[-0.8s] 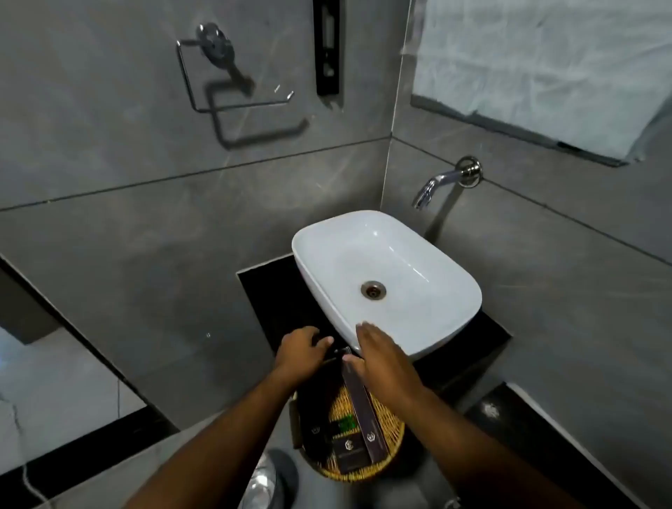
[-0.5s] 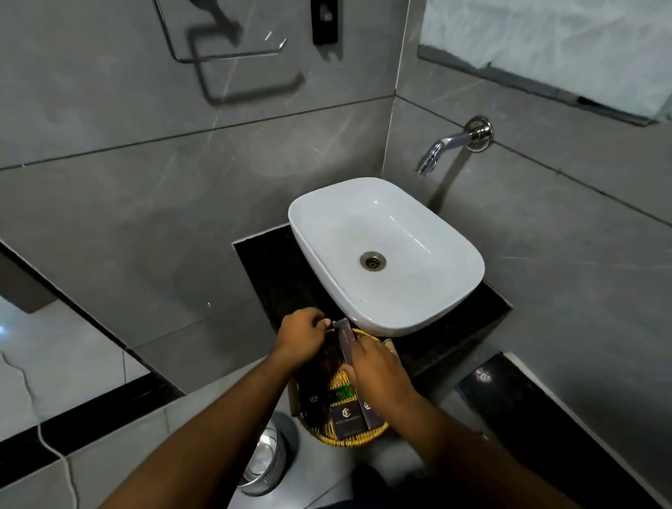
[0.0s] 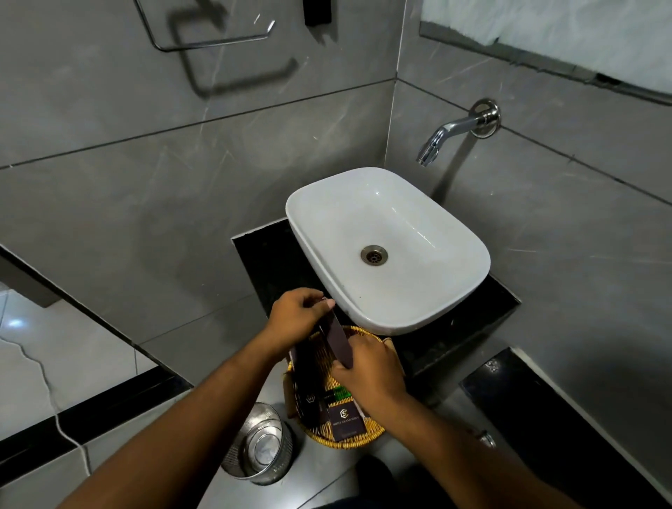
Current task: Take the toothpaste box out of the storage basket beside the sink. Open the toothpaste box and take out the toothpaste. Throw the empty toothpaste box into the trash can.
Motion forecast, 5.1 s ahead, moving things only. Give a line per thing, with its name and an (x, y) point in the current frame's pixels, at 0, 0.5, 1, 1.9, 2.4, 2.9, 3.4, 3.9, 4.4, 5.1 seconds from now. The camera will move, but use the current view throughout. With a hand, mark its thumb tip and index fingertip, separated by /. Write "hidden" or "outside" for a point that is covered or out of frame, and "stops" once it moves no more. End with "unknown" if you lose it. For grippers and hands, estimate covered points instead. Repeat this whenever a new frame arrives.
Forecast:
long brown toothpaste box: (337, 342) (338, 312) (339, 337) (303, 283) (320, 289) (306, 278) (239, 238) (280, 291) (266, 299) (264, 308)
small red and blue toothpaste tube: hidden hidden hidden hidden hidden (351, 318) (392, 329) hidden hidden hidden
white toothbrush: hidden hidden hidden hidden hidden (344, 329) (373, 355) (364, 387) (358, 386) (357, 383)
left hand: (330, 299)/(327, 295) (317, 273)/(321, 273) (333, 301)/(337, 299) (289, 284)/(295, 267) (307, 274)/(304, 247) (285, 264)/(284, 241) (215, 231)/(206, 215) (254, 316)/(260, 318) (241, 324)/(245, 324) (272, 341)/(270, 336)
right hand: (334, 359)/(347, 354) (334, 337)/(349, 320) (333, 265)/(341, 284) (373, 293)/(353, 280) (371, 286)/(342, 303) (356, 295)/(333, 316) (394, 298)/(413, 324) (349, 331)/(339, 324) (353, 341)/(350, 336) (346, 363)/(347, 355)

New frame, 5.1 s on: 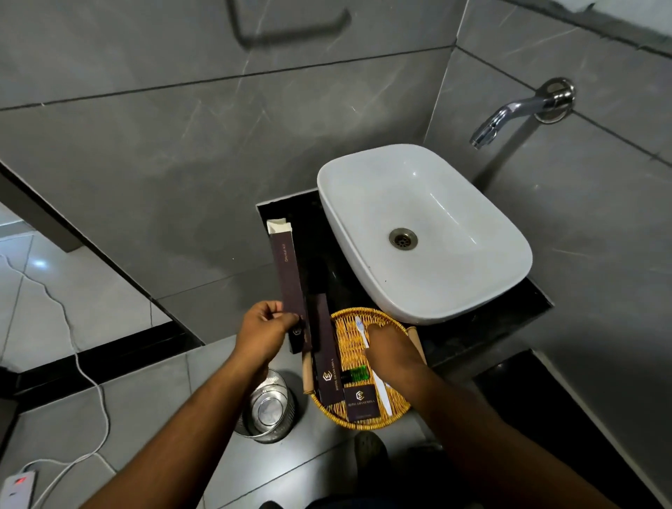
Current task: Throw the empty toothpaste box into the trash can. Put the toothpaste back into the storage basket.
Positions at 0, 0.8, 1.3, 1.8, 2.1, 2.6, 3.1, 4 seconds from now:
long brown toothpaste box: (288, 281) (243, 367) (271, 406) (271, 406) (271, 406) hidden hidden hidden
left hand: (296, 317)/(294, 311) (244, 385)/(240, 383) (247, 376)/(236, 372) (353, 342)/(353, 349) (352, 337)/(353, 342) (366, 333)/(360, 339) stops
right hand: (366, 346)/(368, 339) (359, 347)/(362, 350) (366, 353)/(369, 352) (385, 365)/(384, 369) (388, 353)/(382, 356) (399, 372)/(391, 369) (389, 370)/(392, 364) (388, 361)/(393, 359)

